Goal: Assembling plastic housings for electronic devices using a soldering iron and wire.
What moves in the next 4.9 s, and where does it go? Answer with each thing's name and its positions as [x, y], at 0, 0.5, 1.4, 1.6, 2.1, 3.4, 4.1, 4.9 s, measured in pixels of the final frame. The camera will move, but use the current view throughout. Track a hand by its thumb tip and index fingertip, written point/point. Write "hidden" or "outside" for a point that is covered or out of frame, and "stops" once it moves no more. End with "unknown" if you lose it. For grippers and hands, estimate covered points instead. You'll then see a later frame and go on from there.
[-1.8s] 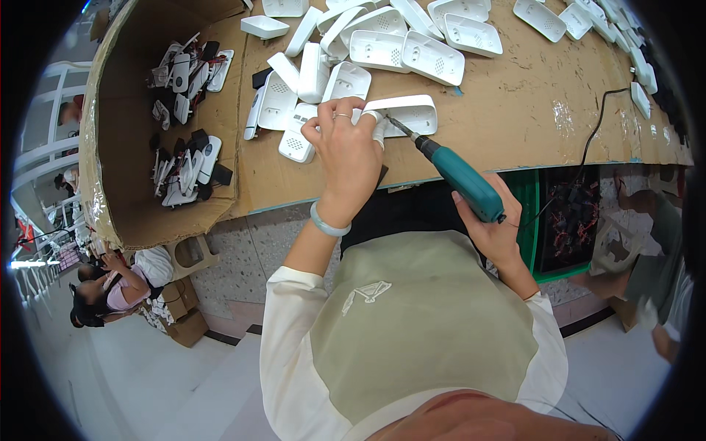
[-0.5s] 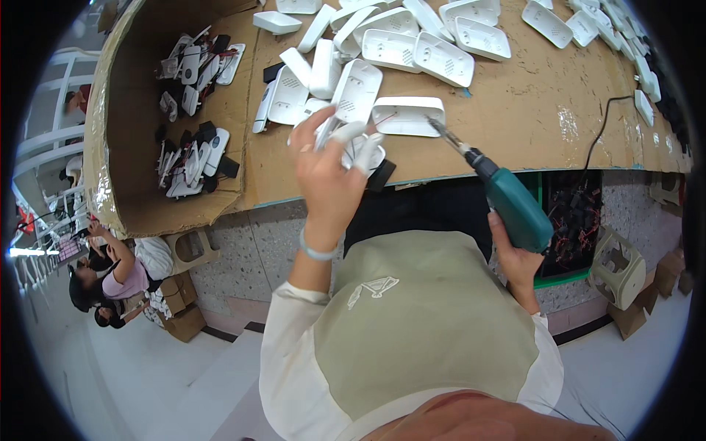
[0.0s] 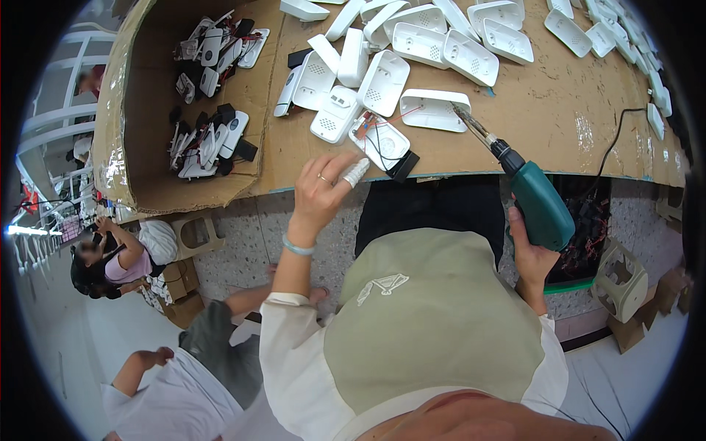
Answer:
teal soldering gun: [534, 198] [507, 194] [484, 170] [482, 168] [483, 170] [498, 184] [549, 198] [561, 186]
white cover with wired circuit board and black battery holder: [287, 92] [287, 92] [287, 92] [287, 92] [287, 92] [287, 92] [287, 92] [263, 78]
left hand: [343, 176]/[354, 164] [387, 132]/[400, 112] [390, 122]/[403, 103] [392, 122]/[402, 105] [391, 122]/[402, 105] [392, 121]/[401, 107] [361, 107]/[349, 100] [241, 90]/[246, 73]
right hand: [509, 209]/[522, 198] [493, 209]/[503, 200] [479, 185]/[489, 175] [478, 184]/[490, 173] [479, 188]/[490, 179] [489, 199]/[500, 190] [525, 207]/[534, 195] [534, 195]/[544, 184]

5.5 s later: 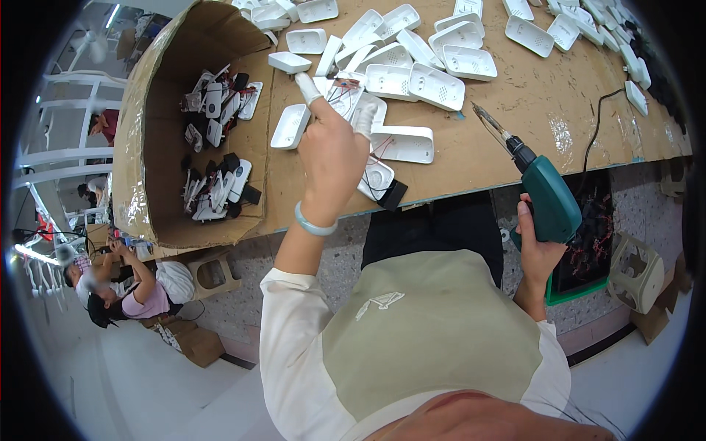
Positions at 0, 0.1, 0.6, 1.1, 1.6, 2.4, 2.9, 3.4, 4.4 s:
teal soldering gun: [545, 193] [547, 193] [560, 192] [553, 182] [551, 184] [542, 175] [542, 178] [515, 165] [496, 154]
white cover with wired circuit board and black battery holder: [344, 97] [343, 97] [339, 99] [338, 91] [340, 90] [332, 96] [327, 96] [329, 87] [350, 110]
left hand: [370, 111]/[323, 106] [399, 97]/[363, 83] [429, 118]/[440, 112] [317, 112]/[318, 115] [324, 97]/[332, 94] [309, 94]/[331, 83] [304, 84]/[317, 78] [388, 93]/[401, 82] [406, 106]/[404, 99]
right hand: [520, 204]/[529, 193] [521, 204]/[530, 193] [535, 201]/[542, 192] [528, 193]/[536, 182] [527, 193]/[533, 184] [519, 188]/[525, 179] [519, 190]/[526, 181] [500, 179]/[509, 169] [491, 170]/[499, 165]

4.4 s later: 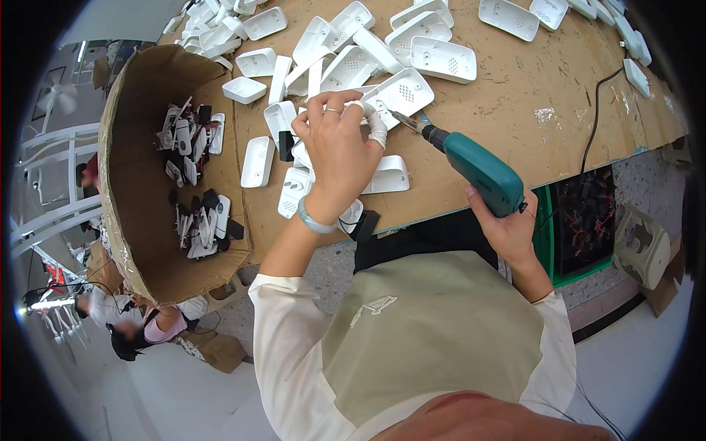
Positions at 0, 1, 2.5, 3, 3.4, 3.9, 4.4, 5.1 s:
teal soldering gun: [477, 169] [475, 170] [483, 176] [476, 174] [471, 172] [471, 173] [507, 192] [515, 195]
white plastic housing shell: [399, 96] [408, 111] [405, 118] stops
white cover with wired circuit board and black battery holder: [301, 151] [301, 151] [301, 151] [301, 151] [301, 151] [301, 151] [301, 151] [336, 140]
left hand: [371, 123]/[368, 116] [377, 131]/[376, 122] [368, 135]/[368, 134] [373, 135]/[374, 128] [368, 137]/[369, 134] [369, 136]/[370, 133] [366, 136]/[368, 134] [367, 140]/[364, 107]

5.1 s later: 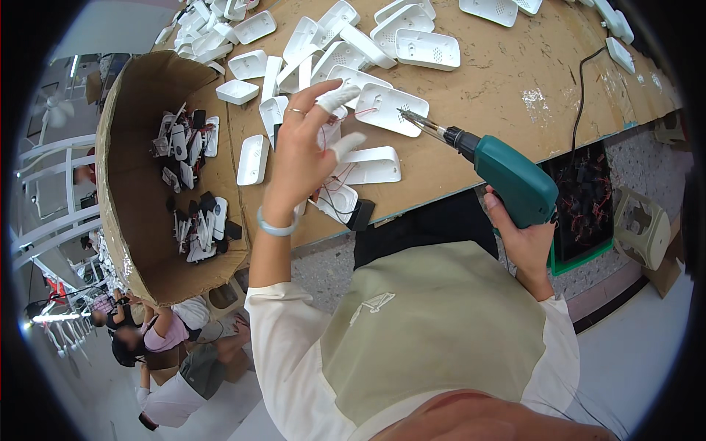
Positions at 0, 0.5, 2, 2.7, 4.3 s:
teal soldering gun: [507, 174] [504, 173] [457, 149] [456, 149] [567, 124]
white plastic housing shell: [392, 110] [392, 110] [391, 108] [391, 110] [363, 48]
white cover with wired circuit board and black battery holder: [328, 132] [325, 139] [297, 142] stops
left hand: [357, 131]/[353, 99] [330, 110]/[338, 92] [364, 116]/[357, 117] [363, 118]/[358, 118] [386, 95]/[381, 87]
right hand: [487, 196]/[495, 187] [484, 195]/[491, 185] [449, 173]/[457, 157] [452, 173]/[461, 162] [533, 140]/[533, 128]

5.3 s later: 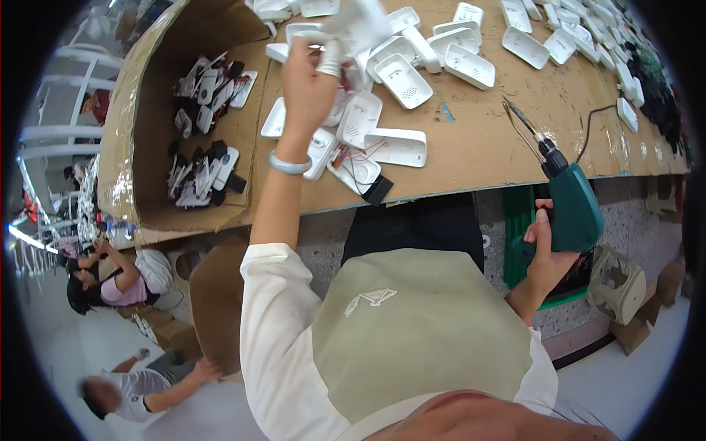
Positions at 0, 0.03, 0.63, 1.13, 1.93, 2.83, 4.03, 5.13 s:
teal soldering gun: [570, 201] [570, 202] [567, 205] [564, 198] [555, 186] [560, 189] [550, 178] [537, 171]
white plastic housing shell: [396, 147] [396, 147] [396, 147] [211, 86] [277, 270] [330, 250] stops
white cover with wired circuit board and black battery holder: [355, 170] [355, 170] [355, 170] [256, 137] [290, 292] hidden hidden hidden
white plastic housing shell: [359, 24] [335, 22] [412, 115] [174, 86] [259, 271] [317, 236] stops
white cover with wired circuit board and black battery holder: [340, 94] [334, 90] [317, 130] [303, 95] hidden hidden hidden hidden
white plastic housing shell: [320, 152] [320, 152] [320, 152] [320, 152] [320, 152] [320, 152] [409, 133] [397, 136]
left hand: [339, 51]/[336, 45] [316, 47]/[319, 40] [372, 129]/[379, 118] [227, 99]/[206, 77] [276, 276]/[270, 268] [360, 245]/[358, 246] [389, 138]/[390, 129] [241, 140]/[218, 142]
right hand: [538, 208]/[546, 197] [539, 210]/[547, 198] [533, 214]/[542, 202] [532, 209]/[540, 195] [523, 202]/[527, 186] [526, 206]/[534, 190] [521, 194]/[525, 180] [509, 191]/[516, 173]

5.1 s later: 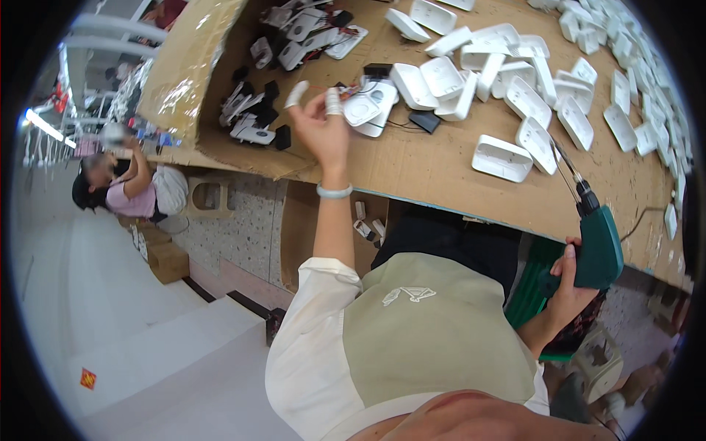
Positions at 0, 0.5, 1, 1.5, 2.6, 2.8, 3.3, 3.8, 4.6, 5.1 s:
teal soldering gun: [597, 240] [547, 259] [535, 253] [522, 240] [517, 239] [520, 240] [537, 269] [541, 272] [538, 278] [532, 276]
white cover with wired circuit board and black battery holder: [363, 108] [439, 154] [476, 167] hidden hidden hidden hidden [466, 184] [470, 176] [479, 188]
left hand: [334, 91]/[306, 84] [435, 177]/[446, 161] [483, 169]/[487, 161] [476, 169]/[486, 161] [480, 170]/[489, 164] [481, 169]/[489, 165] [484, 168]/[488, 162] [478, 168]/[470, 151] [473, 168]/[469, 149] [490, 151]/[496, 145]
right hand: [569, 246]/[580, 234] [529, 262]/[539, 257] [523, 260]/[535, 257] [513, 255]/[527, 247] [512, 256]/[522, 252] [511, 259]/[527, 247] [521, 270]/[533, 267] [521, 270]/[532, 267] [520, 276]/[532, 272] [515, 276]/[526, 273]

